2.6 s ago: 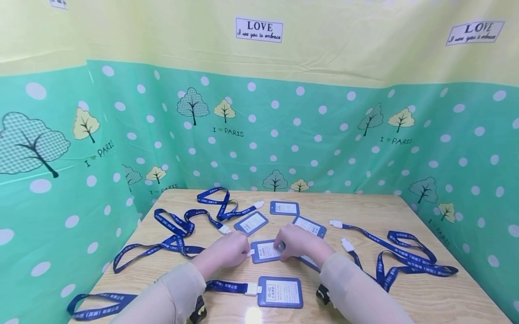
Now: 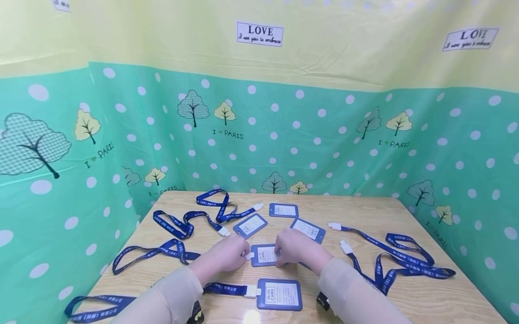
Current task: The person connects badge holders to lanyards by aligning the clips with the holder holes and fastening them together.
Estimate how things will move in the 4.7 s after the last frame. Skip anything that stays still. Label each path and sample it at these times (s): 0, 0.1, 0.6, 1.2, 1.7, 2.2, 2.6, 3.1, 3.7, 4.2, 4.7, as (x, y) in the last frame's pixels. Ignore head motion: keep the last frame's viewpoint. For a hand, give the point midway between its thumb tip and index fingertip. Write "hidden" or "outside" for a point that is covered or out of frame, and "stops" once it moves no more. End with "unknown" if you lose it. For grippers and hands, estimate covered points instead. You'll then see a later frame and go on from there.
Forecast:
left hand: (244, 261) (245, 261) (246, 263) (245, 264) (247, 254) (247, 237) (244, 224) (240, 214) (236, 215) (234, 218) (230, 225)
right hand: (272, 263) (272, 263) (274, 266) (272, 265) (272, 253) (269, 230) (273, 211) (275, 200) (275, 197) (270, 201) (264, 205)

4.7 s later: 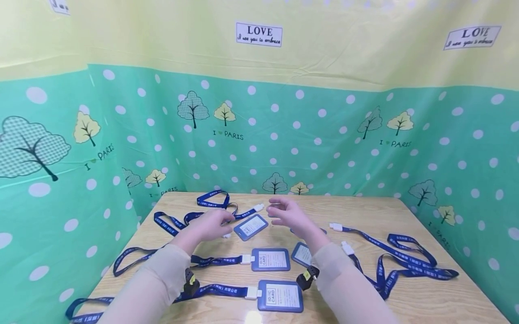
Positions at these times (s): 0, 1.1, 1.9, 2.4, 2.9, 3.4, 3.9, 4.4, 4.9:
left hand: (231, 226) (223, 234) (224, 238) (225, 243) (230, 246) stops
right hand: (264, 206) (252, 225) (253, 228) (255, 230) (259, 230) (260, 227) (256, 214) (253, 212) (254, 224)

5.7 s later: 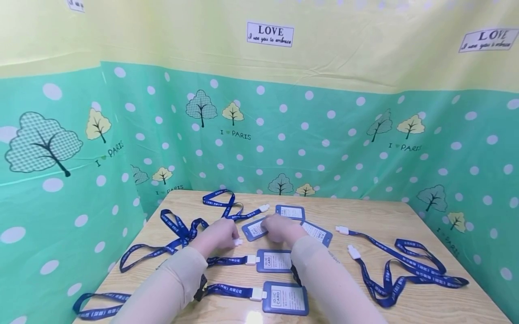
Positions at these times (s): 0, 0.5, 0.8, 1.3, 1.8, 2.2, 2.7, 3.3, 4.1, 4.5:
blue badge holder: (259, 229) (263, 232) (264, 232) (265, 233) stops
right hand: (263, 234) (265, 238) (265, 237) (267, 239) (268, 240) stops

